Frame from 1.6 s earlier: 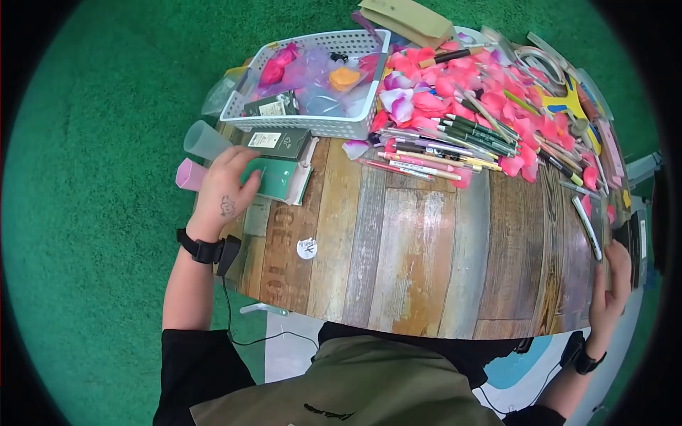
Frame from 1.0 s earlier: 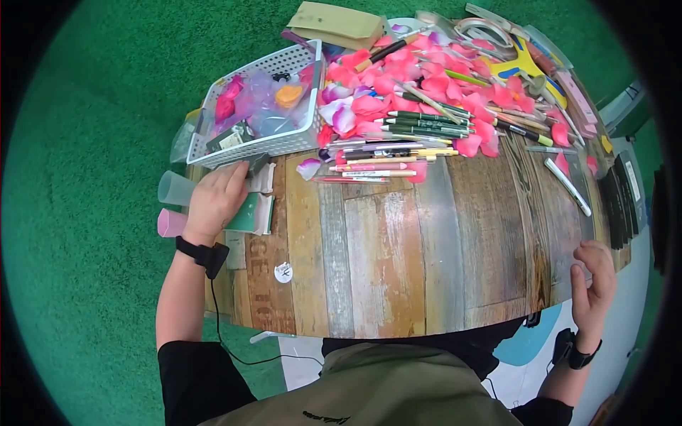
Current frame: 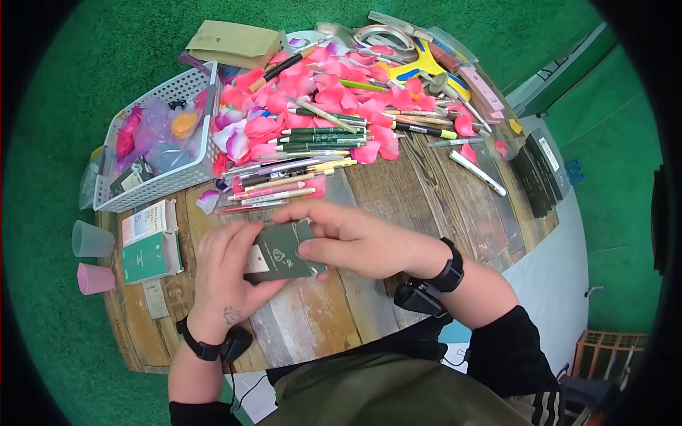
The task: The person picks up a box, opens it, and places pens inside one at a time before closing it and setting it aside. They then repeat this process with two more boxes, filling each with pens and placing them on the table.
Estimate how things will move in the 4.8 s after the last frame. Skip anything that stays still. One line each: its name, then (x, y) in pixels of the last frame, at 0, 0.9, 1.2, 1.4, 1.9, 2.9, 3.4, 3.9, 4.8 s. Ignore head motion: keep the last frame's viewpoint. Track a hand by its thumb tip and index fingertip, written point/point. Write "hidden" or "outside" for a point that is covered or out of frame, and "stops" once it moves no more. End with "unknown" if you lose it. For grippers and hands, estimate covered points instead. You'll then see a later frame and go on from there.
dark green pen box with white label: (279, 252) (273, 249) (272, 251) (281, 262) (279, 253) (255, 234) (260, 239) (266, 242) (255, 235)
dark green pen with pale tip: (318, 146) (318, 146) (318, 146) (318, 146) (318, 146) (337, 193) (317, 242) hidden hidden
dark green pen with pale tip: (322, 138) (322, 138) (322, 138) (322, 138) (322, 138) (322, 138) (322, 138) (322, 138) (339, 194)
left hand: (280, 276)/(259, 228) (274, 276)/(256, 230) (275, 279)/(256, 231) (281, 285)/(267, 238) (271, 275)/(258, 226) (257, 261)/(232, 214) (260, 262)/(238, 215) (266, 266)/(243, 218) (258, 260)/(233, 213)
right hand: (305, 255)/(277, 221) (311, 265)/(292, 244) (314, 276)/(288, 228) (319, 284)/(284, 234) (324, 271)/(294, 207) (371, 167)/(360, 160) (323, 239)/(315, 232) (353, 172)/(352, 162) (379, 157)/(372, 156)

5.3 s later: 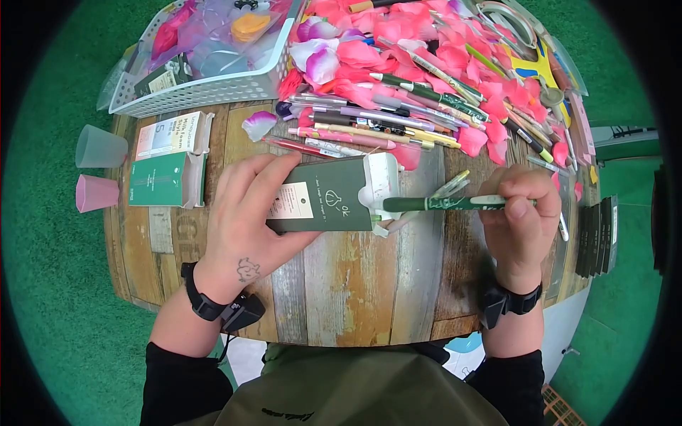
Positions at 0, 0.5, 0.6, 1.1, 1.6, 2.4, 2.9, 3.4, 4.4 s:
dark green pen with pale tip: (445, 203) (396, 212) (389, 222) hidden hidden hidden hidden hidden hidden
dark green pen with pale tip: hidden hidden hidden (441, 99) (438, 100) (420, 191) (440, 182) (403, 211) (390, 203)
left hand: (306, 222)/(296, 157) (310, 231)/(303, 163) stops
right hand: (502, 205)/(499, 186) (429, 223)/(425, 199) (413, 230)/(408, 215) (478, 143)/(486, 112) (485, 146)/(483, 126) (469, 182)/(467, 157) (478, 170)/(479, 143) (421, 216)/(429, 176) (418, 213)/(419, 196)

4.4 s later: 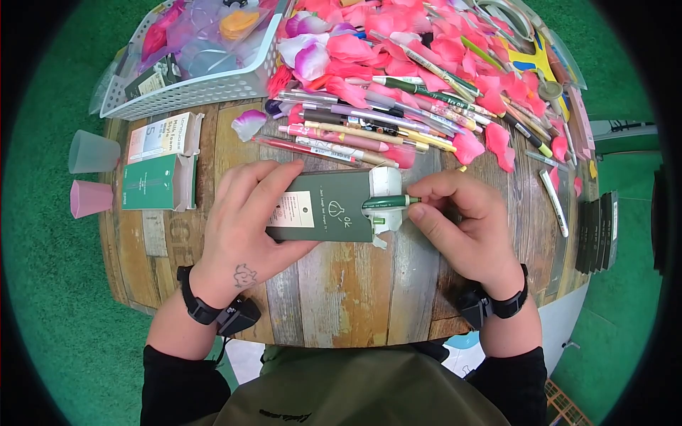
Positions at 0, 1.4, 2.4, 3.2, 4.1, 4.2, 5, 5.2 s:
right hand: (413, 212)/(414, 194) (402, 224)/(400, 206) (400, 225)/(399, 207) (399, 231)/(392, 207) (398, 236)/(390, 207) stops

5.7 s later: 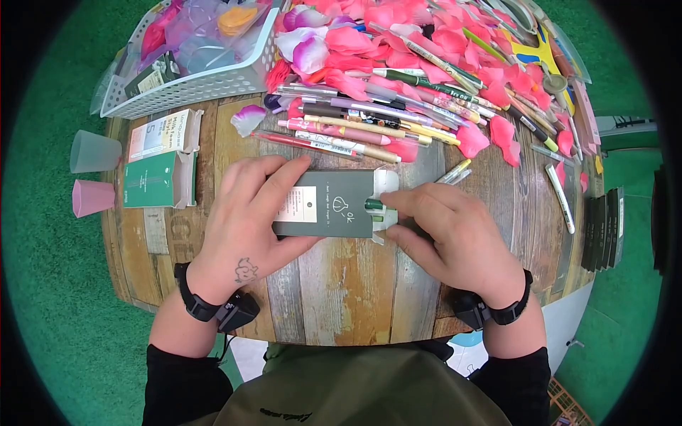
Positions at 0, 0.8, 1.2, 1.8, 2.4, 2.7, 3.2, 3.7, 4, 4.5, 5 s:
dark green pen box with white label: (326, 202) (344, 240) (319, 220) (316, 205) (309, 199) (324, 216) (333, 240) (325, 219) (323, 212) (332, 219) (324, 237)
pink and yellow pen: hidden (441, 99) (441, 99) (474, 123) (466, 251) (448, 262) hidden hidden hidden hidden hidden
dark green pen with pale tip: (429, 85) (429, 85) (429, 85) (429, 85) (429, 85) (429, 85) (429, 85) (435, 89) (478, 117) (423, 219) (444, 266)
left hand: (305, 231)/(304, 162) (324, 256)/(323, 191) (309, 241)/(291, 171) (303, 229)/(281, 160) (300, 223)/(277, 155) (306, 233)/(295, 173) (316, 253)/(317, 194) (301, 237)/(287, 173) (299, 231)/(285, 166) (303, 235)/(300, 173) (308, 247)/(304, 185)
right hand: (400, 233)/(392, 205) (402, 246)/(403, 232) (475, 132)/(475, 111) (492, 140)/(487, 127) (524, 258)/(526, 222) (472, 272)/(471, 251) (396, 268)/(394, 255) (473, 117)/(475, 101) (539, 157)/(521, 139) (448, 255)/(444, 223) (485, 320)/(495, 314)

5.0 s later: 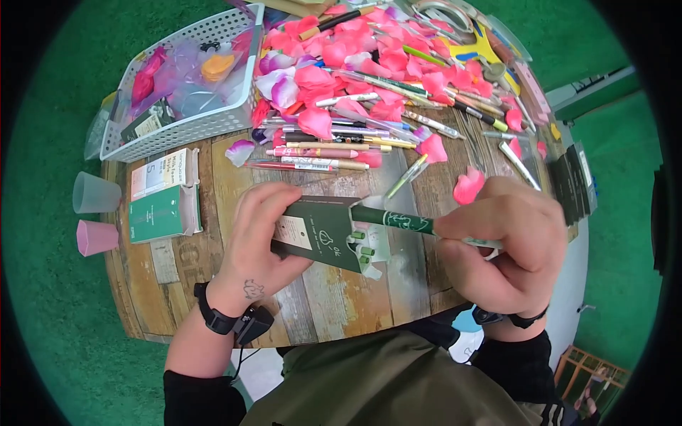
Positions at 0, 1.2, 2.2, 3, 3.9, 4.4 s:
dark green pen box with white label: (318, 232) (297, 228) (339, 236) (324, 244) (563, 172) (561, 189)
dark green pen with pale tip: (410, 223) (415, 128) (389, 131) stops
left hand: (306, 246)/(297, 191) (309, 253)/(281, 188) (312, 253)/(310, 200) (324, 266)/(325, 209) (306, 243)/(309, 218) (146, 250)/(144, 197)
right hand: (448, 245)/(449, 233) (434, 170)/(434, 132) (377, 260)/(366, 188) (363, 281)/(362, 232) (568, 186)/(575, 168) (527, 214)/(529, 198)

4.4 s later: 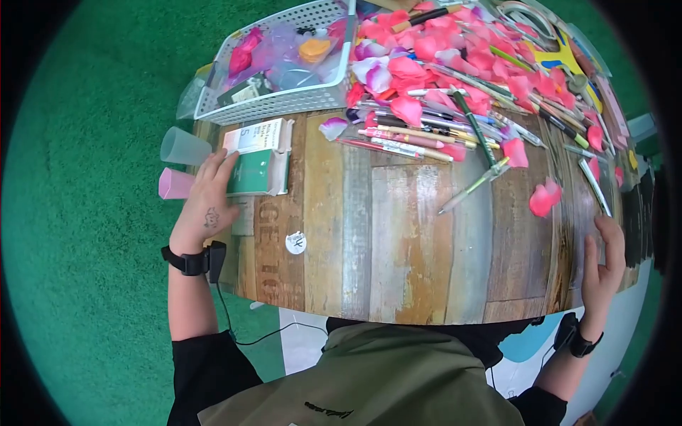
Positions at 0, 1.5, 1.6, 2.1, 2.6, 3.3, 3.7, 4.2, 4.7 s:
teal green pen box: (253, 173) (375, 167) (373, 166) (388, 185) (398, 200) (389, 192) (388, 185) (378, 173) (378, 172)
dark green pen with pale tip: (473, 128) (453, 171) (469, 161) (452, 198) (449, 213) (430, 228) (430, 218) hidden hidden
pale green pen with clear cap: (476, 83) (476, 83) (476, 83) (476, 83) (476, 83) (473, 90) (490, 93) (451, 182) (478, 161)
left hand: (226, 202)/(233, 155) (346, 188)/(347, 132) (344, 186)/(344, 131) (368, 198)/(364, 142) (377, 207)/(376, 149) (372, 206)/(363, 141) (371, 198)/(364, 137) (360, 190)/(352, 132) (360, 189)/(350, 132)
right hand: (594, 240)/(598, 223) (500, 172)/(490, 156) (511, 160)/(502, 146) (463, 209)/(451, 183) (466, 207)/(458, 189) (501, 109)/(498, 93) (512, 113)/(513, 99) (500, 173)/(490, 157) (520, 156)/(511, 146)

